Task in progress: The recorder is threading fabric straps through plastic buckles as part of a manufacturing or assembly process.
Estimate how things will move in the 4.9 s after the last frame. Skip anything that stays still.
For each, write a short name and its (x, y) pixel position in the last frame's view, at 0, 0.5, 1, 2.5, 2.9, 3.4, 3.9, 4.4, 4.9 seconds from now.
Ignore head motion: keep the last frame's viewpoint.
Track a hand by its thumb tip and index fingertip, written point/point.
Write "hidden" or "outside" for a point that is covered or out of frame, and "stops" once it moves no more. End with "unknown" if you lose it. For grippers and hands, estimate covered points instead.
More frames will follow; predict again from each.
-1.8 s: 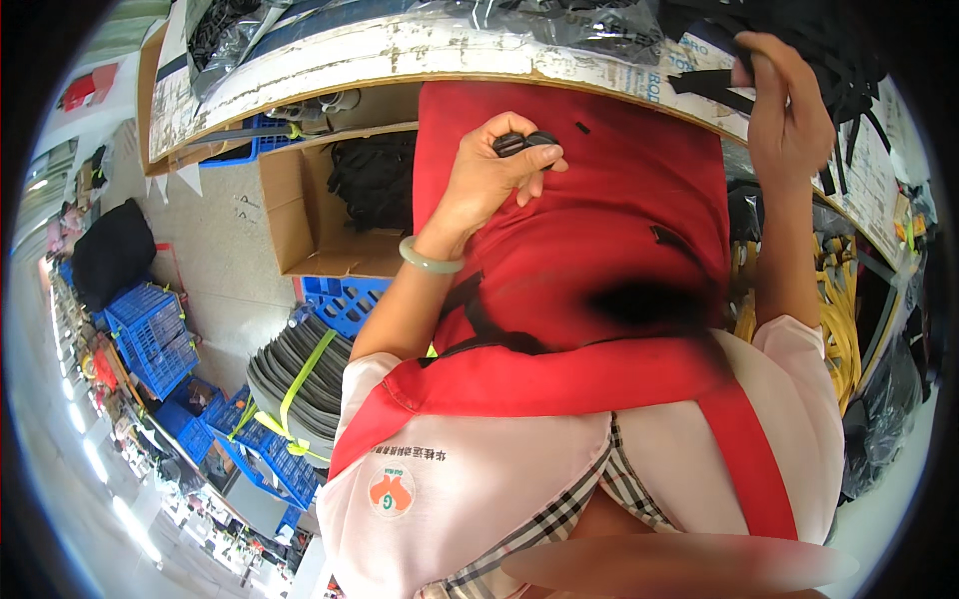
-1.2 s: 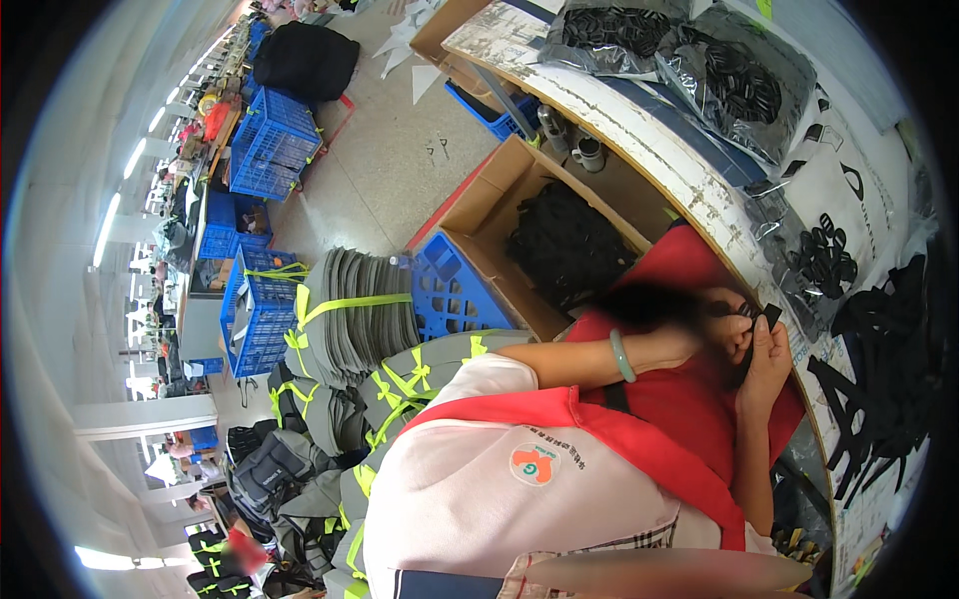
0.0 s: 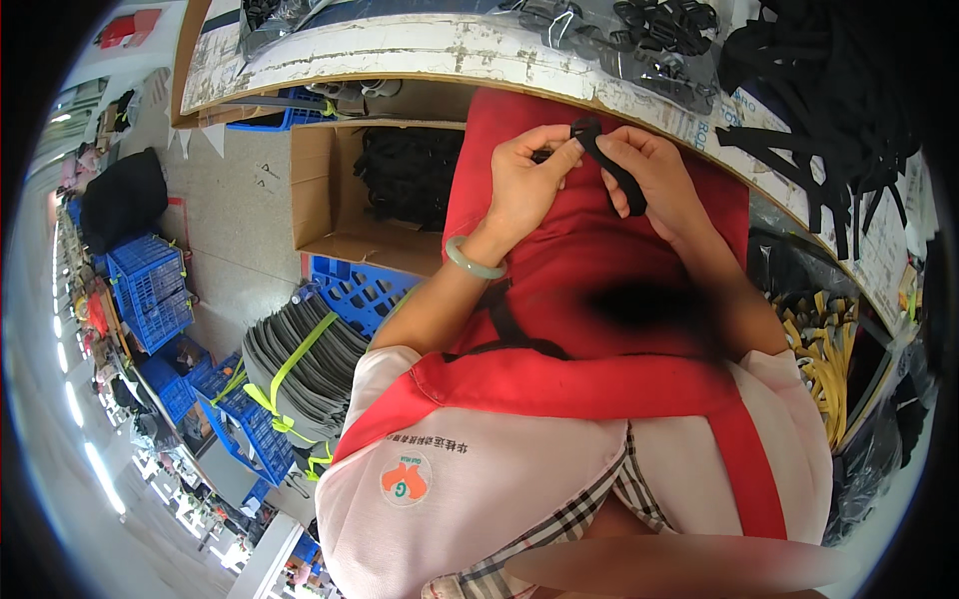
black fabric strap: hidden hidden hidden (646, 213) (609, 186) (625, 188) (590, 173) (582, 179) (298, 191)
black plastic buckle: (541, 156) (537, 155) (533, 155) (563, 149) (568, 151) (589, 164) (587, 165) (586, 166) hidden
left hand: (579, 146)/(582, 137) (584, 154)/(585, 140) (575, 139)/(580, 137) (567, 158)/(576, 149) (575, 172)/(581, 169) (579, 165)/(589, 159) (558, 145)/(569, 142) (565, 175)/(574, 165) (420, 149)/(413, 123)
right hand: (604, 139)/(599, 155) (613, 131)/(597, 134) (618, 162)/(613, 150) (630, 182)/(622, 169) (592, 147)/(588, 160) (606, 150)/(598, 150) (600, 151)/(598, 144) (594, 154)/(592, 171) (563, 174)/(563, 182)

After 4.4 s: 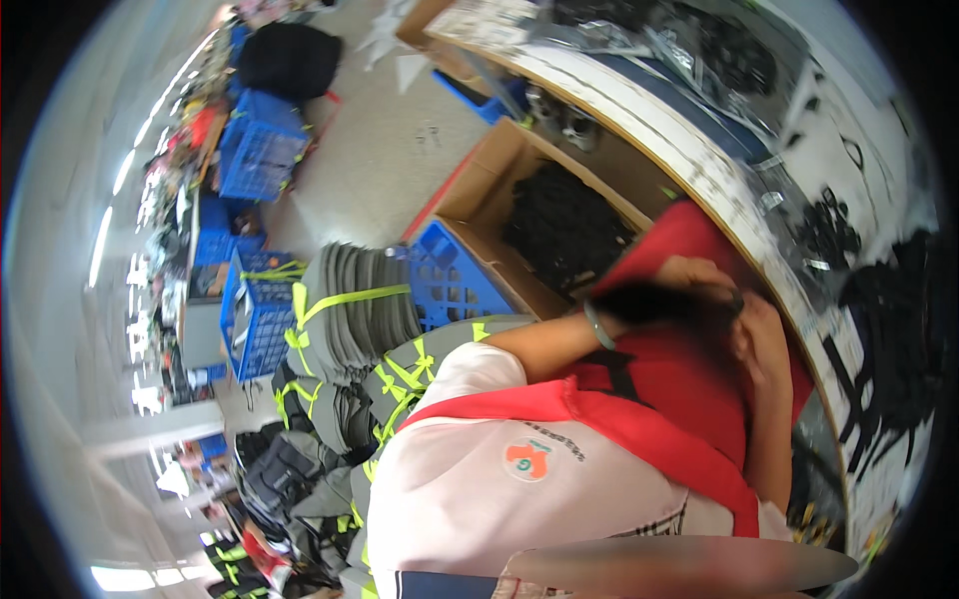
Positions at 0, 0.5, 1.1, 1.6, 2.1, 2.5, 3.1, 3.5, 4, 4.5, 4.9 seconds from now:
black fabric strap: (725, 307) (544, 170) hidden hidden hidden hidden hidden hidden hidden hidden hidden
black fabric strap: (841, 370) (841, 370) (841, 370) (841, 370) (841, 370) (841, 370) (841, 370) (844, 392) (763, 371) (760, 351) (750, 342)
handful of black plastic buckles: hidden (824, 213) (834, 251) (821, 184) (761, 300) (742, 318) (737, 322) (729, 310) (739, 311) (734, 300) (712, 321)
black plastic buckle: hidden hidden hidden hidden (793, 290) (776, 310) (759, 308) (752, 316) (760, 322) (760, 311) (745, 315)
left hand: (719, 297)/(728, 294) (646, 212)/(650, 191) (830, 264)/(840, 237) (834, 195)/(825, 197) (783, 284)/(779, 300) (757, 312)/(763, 319) (757, 308)/(758, 312) (751, 319)/(747, 317) (748, 324)/(754, 316) (747, 317)/(751, 309) (743, 300)/(746, 307)
right hand: (742, 294)/(732, 306) (711, 297)/(705, 302) (709, 314)/(708, 320) (727, 308)/(723, 312) (793, 304)/(791, 302) (781, 322)/(773, 324) (770, 328)/(766, 324) (808, 364)/(816, 353) (770, 330)/(757, 341) (772, 320)/(761, 318) (762, 324)/(759, 318)

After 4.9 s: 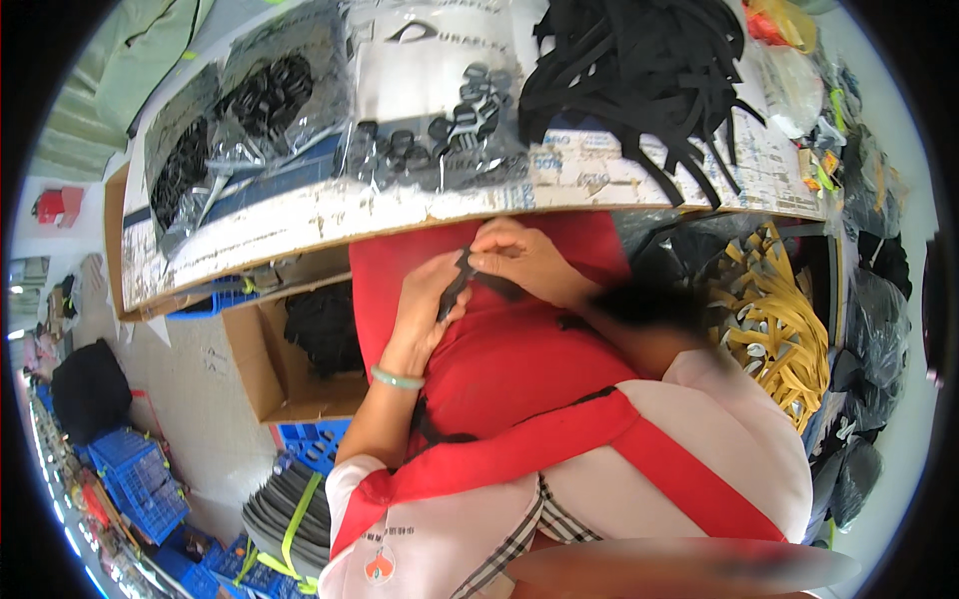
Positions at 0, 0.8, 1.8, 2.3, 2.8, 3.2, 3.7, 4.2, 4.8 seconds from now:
black fabric strap: (489, 279) (476, 279) (437, 277) hidden hidden hidden hidden hidden hidden
black fabric strap: hidden hidden hidden hidden (552, 123) (506, 293) (494, 276) (499, 277) (475, 282)
handful of black plastic buckles: (447, 302) (433, 281) (413, 312) (436, 299) (448, 297) (426, 279) (421, 284) (426, 288) (433, 307)
black plastic buckle: (466, 264) (473, 264) (431, 274) hidden hidden hidden hidden hidden hidden
left hand: (452, 256)/(466, 252) (459, 273)/(463, 264) (430, 288)/(435, 282) (434, 268)/(449, 274) (456, 265)/(465, 273) (453, 262)/(458, 252) (448, 264)/(442, 254) (452, 273)/(454, 263) (426, 256)/(445, 262)
right hand: (480, 255)/(476, 252) (476, 249)/(473, 263) (445, 273)/(448, 279) (544, 103)/(544, 75) (569, 131)/(556, 115) (483, 269)/(490, 286) (474, 248)/(469, 259) (467, 245)/(459, 246) (466, 269)/(463, 259)

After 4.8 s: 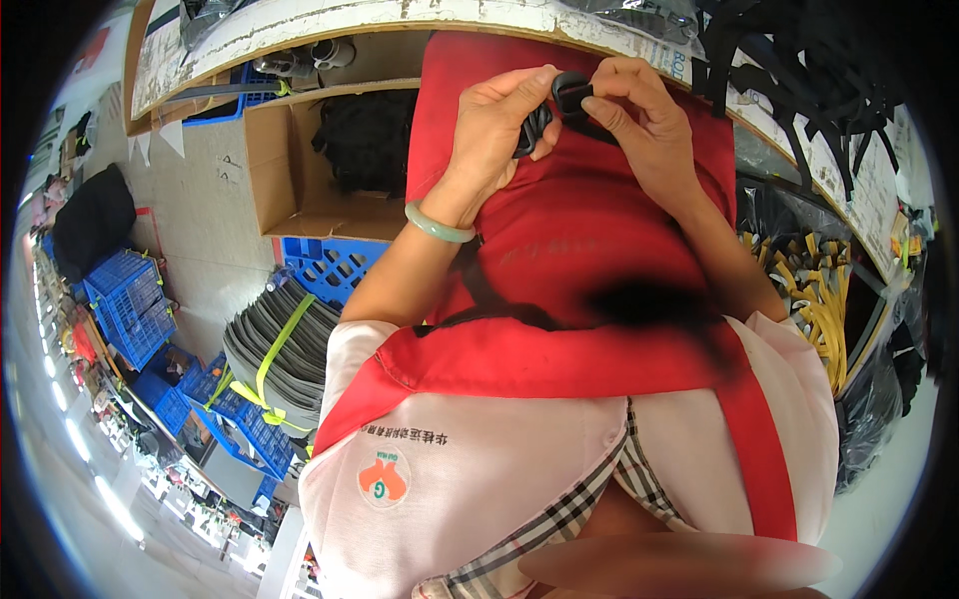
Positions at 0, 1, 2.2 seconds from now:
black fabric strap: (595, 124) (533, 129) hidden
handful of black plastic buckles: (530, 133) (435, 180) (508, 132)
black plastic buckle: (571, 94) (492, 160) hidden
left hand: (544, 71)/(563, 88) (466, 148)/(475, 133) (514, 95)/(529, 95)
right hand: (590, 105)/(592, 93) (564, 94)/(557, 104) (746, 90)/(747, 73)

